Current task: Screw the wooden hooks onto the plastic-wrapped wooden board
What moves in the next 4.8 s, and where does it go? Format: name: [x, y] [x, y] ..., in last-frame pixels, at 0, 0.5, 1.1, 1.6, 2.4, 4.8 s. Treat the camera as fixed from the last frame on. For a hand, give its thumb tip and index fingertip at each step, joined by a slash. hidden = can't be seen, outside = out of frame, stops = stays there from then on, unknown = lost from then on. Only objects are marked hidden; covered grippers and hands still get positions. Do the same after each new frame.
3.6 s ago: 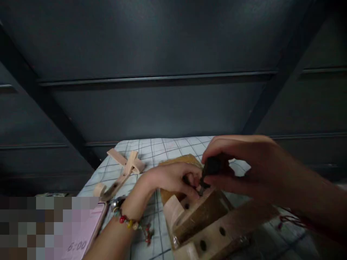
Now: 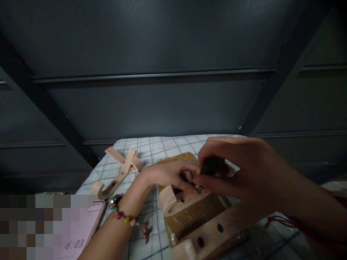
black-handled screwdriver: [208, 169] [205, 168] [205, 172] [207, 169] [209, 177] [197, 174]
right hand: [191, 172]/[202, 174] [202, 168]/[191, 166] [205, 173]/[190, 168] [203, 167]/[197, 171] [207, 182]/[195, 184] [194, 181]/[175, 177]

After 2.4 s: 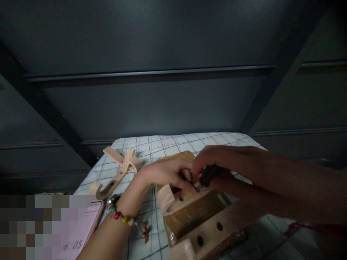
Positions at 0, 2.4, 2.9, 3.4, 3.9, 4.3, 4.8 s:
black-handled screwdriver: [207, 176] [196, 173] [205, 166] [200, 180] [201, 172] stops
right hand: [205, 180]/[193, 183] [192, 180]/[173, 176] [202, 170]/[199, 172] [196, 189]/[175, 181] [188, 179]/[186, 180] [202, 177]/[187, 174] [200, 178]/[184, 176]

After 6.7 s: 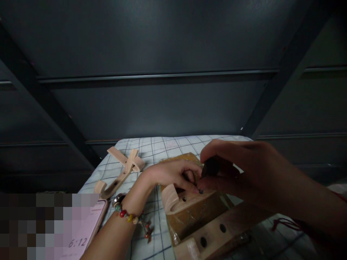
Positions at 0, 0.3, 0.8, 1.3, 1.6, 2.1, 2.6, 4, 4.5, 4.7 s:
black-handled screwdriver: [209, 169] [208, 170] [203, 167] [206, 166] [201, 167] [206, 170] [209, 168] [207, 171] [206, 165] [210, 166]
right hand: [193, 177]/[201, 171] [198, 175]/[197, 174] [201, 170]/[197, 169] [196, 167]/[203, 166] [203, 167]/[196, 162] [201, 174]/[203, 169] [199, 172]/[208, 168] [200, 174]/[197, 176] [201, 166]/[197, 164] [200, 165]/[208, 165]

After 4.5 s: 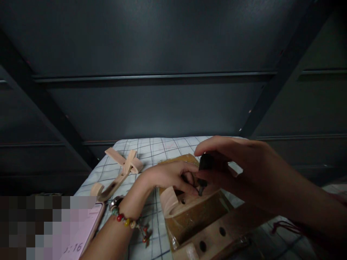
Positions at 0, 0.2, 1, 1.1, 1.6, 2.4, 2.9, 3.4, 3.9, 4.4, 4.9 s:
black-handled screwdriver: [205, 168] [210, 168] [211, 170] [212, 169] [213, 173] [213, 171] [207, 172] [211, 171] [208, 172] [212, 171] [213, 177]
right hand: [200, 169]/[197, 166] [200, 167]/[207, 168] [206, 169]/[214, 168] [205, 165]/[215, 166] [206, 178]/[205, 177] [205, 177]/[213, 175] [208, 176]/[199, 177] [205, 177]/[209, 175] [211, 171]/[198, 175] [205, 173]/[210, 176] [214, 178]/[202, 180]

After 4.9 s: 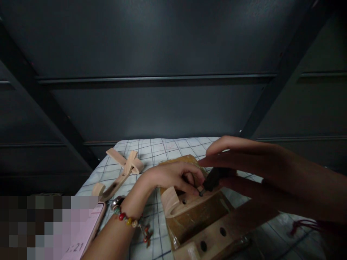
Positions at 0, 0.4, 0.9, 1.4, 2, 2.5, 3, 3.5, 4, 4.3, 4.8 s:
black-handled screwdriver: [213, 177] [213, 170] [212, 174] [213, 170] [212, 171] [210, 174] [214, 172] [209, 171] [214, 172] [215, 171] [217, 170]
right hand: [215, 178]/[203, 180] [213, 170]/[217, 172] [210, 175]/[208, 176] [211, 175]/[214, 173] [216, 174]/[199, 169] [208, 177]/[202, 179] [208, 174]/[213, 175] [219, 168]/[207, 168] [206, 168]/[224, 171] [212, 172]/[218, 171] [214, 166]/[221, 172]

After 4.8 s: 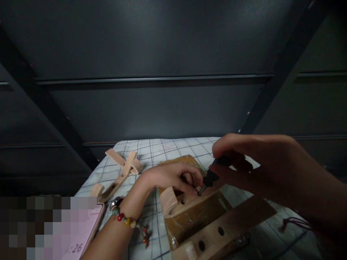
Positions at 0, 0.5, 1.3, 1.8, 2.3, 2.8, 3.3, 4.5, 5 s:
black-handled screwdriver: [215, 170] [212, 169] [211, 174] [206, 170] [207, 170] [206, 170] [213, 174] [208, 173] [215, 174]
right hand: [212, 166]/[219, 172] [212, 164]/[208, 172] [214, 171]/[201, 175] [213, 162]/[204, 164] [210, 166]/[204, 164] [210, 165]/[198, 169] [208, 175]/[216, 176] [208, 166]/[196, 171] [207, 178]/[223, 179]

